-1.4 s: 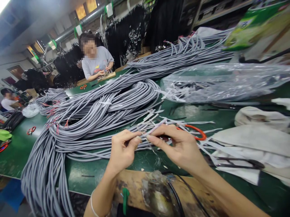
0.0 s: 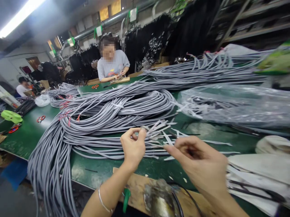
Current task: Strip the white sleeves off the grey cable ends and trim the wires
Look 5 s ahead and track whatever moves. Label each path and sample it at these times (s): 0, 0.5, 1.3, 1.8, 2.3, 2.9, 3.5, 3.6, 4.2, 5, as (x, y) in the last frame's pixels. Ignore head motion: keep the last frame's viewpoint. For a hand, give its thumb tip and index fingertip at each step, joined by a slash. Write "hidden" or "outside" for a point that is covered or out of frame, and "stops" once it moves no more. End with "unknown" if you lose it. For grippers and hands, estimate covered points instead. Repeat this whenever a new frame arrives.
grey cable: (140, 133) (143, 139) (145, 139) (141, 137) (137, 135) (147, 139) (156, 145) (155, 145) (152, 141) (146, 142)
thin dark blade tool: (166, 146) (162, 148) (168, 147) (166, 153) (171, 159) (193, 140) hidden hidden hidden (187, 143)
left hand: (141, 128)/(143, 132) (140, 130)/(143, 137) (147, 128)/(146, 130) (143, 129)/(149, 132) (141, 125)/(140, 134) (153, 133)/(149, 139) (164, 145)/(158, 149) (162, 143)/(157, 148) (159, 139)/(153, 144) (147, 134)/(148, 143)
right hand: (163, 142)/(175, 152) (144, 142)/(149, 133) (155, 137)/(154, 145) (153, 141)/(152, 139) (154, 146)/(151, 150) (173, 138)/(154, 143) (157, 140)/(165, 149) (159, 138)/(165, 150) (158, 140)/(159, 145) (161, 138)/(162, 144)

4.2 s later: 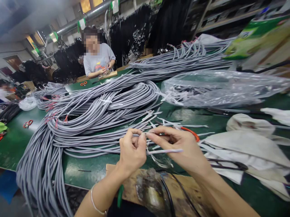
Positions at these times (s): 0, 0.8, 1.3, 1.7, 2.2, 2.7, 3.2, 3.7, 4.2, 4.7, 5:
grey cable: (140, 136) (134, 137) (134, 139) (140, 138) (136, 138) (141, 136) (131, 133) (141, 136) (128, 131) (146, 136) (147, 141)
left hand: (146, 132)/(142, 138) (134, 129)/(137, 138) (134, 125)/(133, 133) (142, 143)/(147, 133) (134, 124)/(138, 136) (147, 136)/(145, 132) (132, 128)/(136, 124) (141, 129)/(142, 147) (126, 130)/(126, 140) (155, 136)/(155, 127) (150, 137)/(156, 145)
right hand: (144, 133)/(147, 138) (147, 132)/(150, 137) (140, 141)/(142, 135) (143, 133)/(145, 138) (142, 134)/(144, 138) (146, 133)/(146, 140) (128, 147)/(133, 154) (155, 126)/(154, 133) (166, 121)/(162, 127) (157, 130)/(151, 140) (155, 130)/(162, 146)

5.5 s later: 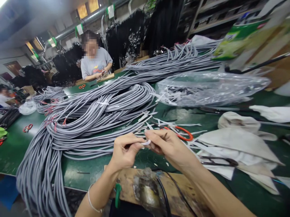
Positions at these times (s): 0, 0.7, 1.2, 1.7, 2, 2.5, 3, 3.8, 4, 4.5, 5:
grey cable: (143, 143) (134, 131) (136, 132) (141, 135) (136, 134) (141, 142) (146, 139) (138, 133) (135, 131) (136, 130) (133, 129)
thin dark blade tool: (164, 136) hidden hidden hidden hidden (155, 130) (169, 125) (156, 129) (161, 128) (162, 133) hidden
left hand: (144, 141)/(151, 146) (132, 131)/(141, 127) (137, 134)/(144, 127) (142, 136)/(149, 133) (138, 129)/(145, 137) (144, 137)/(146, 142) (148, 135)/(151, 141) (138, 133)/(137, 139) (137, 132)/(134, 141) (139, 130)/(140, 136) (135, 133)/(135, 127)
right hand: (145, 130)/(155, 147) (142, 136)/(146, 152) (143, 134)/(150, 152) (169, 109)/(163, 121) (146, 129)/(141, 131) (139, 132)/(146, 138) (146, 127)/(150, 131) (138, 130)/(144, 135) (141, 130)/(140, 130) (143, 133)/(142, 137) (147, 136)/(151, 140)

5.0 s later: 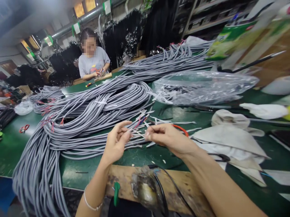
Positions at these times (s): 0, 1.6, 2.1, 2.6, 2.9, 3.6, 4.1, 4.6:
grey cable: (131, 128) (123, 127) (130, 136) (129, 131) (119, 126) (125, 129) (129, 129) (132, 129)
orange-handled scissors: (179, 130) (163, 134) (144, 138) (138, 147) (147, 132) (142, 139) (157, 131) (155, 132)
left hand: (133, 132)/(133, 126) (127, 129)/(128, 122) (137, 136)/(133, 138) (132, 130)/(125, 128) (121, 127)/(124, 119) (128, 130)/(122, 114) (134, 131)/(125, 117) (138, 128)/(139, 127)
right hand: (146, 134)/(149, 139) (164, 132)/(166, 134) (137, 133)/(141, 129) (137, 142)/(139, 142) (141, 128)/(143, 126) (137, 134)/(135, 131) (139, 128)/(148, 134) (135, 131)/(146, 133)

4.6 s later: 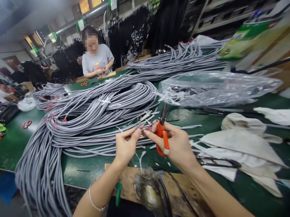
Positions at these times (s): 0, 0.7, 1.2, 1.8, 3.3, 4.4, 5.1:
grey cable: (137, 129) (129, 130) (131, 133) (138, 179) hidden hidden hidden
grey cable: hidden hidden hidden hidden (147, 132) (148, 135) (141, 133)
orange-handled scissors: (162, 134) (154, 142) (150, 145) hidden hidden hidden (173, 131)
thin dark blade tool: (129, 162) (129, 162) (129, 162) hidden (171, 128) (185, 130) (164, 139)
left hand: (144, 128)/(145, 127) (130, 129)/(131, 135) (128, 136)/(142, 137) (138, 185)/(133, 157) (141, 132)/(143, 129) (146, 136)/(153, 133) (141, 133)/(146, 131)
right hand: (141, 131)/(152, 134) (138, 133)/(150, 138) (142, 137)/(147, 143) (149, 134)/(151, 138) (152, 121)/(149, 130) (156, 124)/(154, 132) (148, 131)/(146, 138)

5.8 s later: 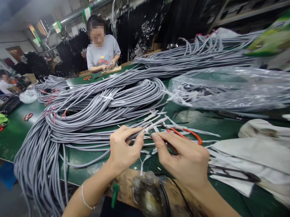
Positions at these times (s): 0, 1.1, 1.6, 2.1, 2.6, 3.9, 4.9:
grey cable: (140, 133) (139, 139) (136, 131) (138, 134) (135, 134) (132, 126) (135, 133)
thin dark blade tool: (170, 146) (160, 151) (176, 146) (161, 146) (163, 147) (158, 174) hidden
left hand: (142, 132)/(145, 129) (140, 138)/(146, 135) (134, 131)/(138, 129) (140, 133)/(143, 134) (137, 133)/(141, 134) (132, 129)/(137, 131) (134, 130)/(142, 132)
right hand: (155, 133)/(152, 138) (150, 137)/(147, 142) (160, 133)/(155, 138) (149, 134)/(145, 139) (151, 135)/(148, 142) (146, 155)/(139, 161) (143, 154)/(140, 161)

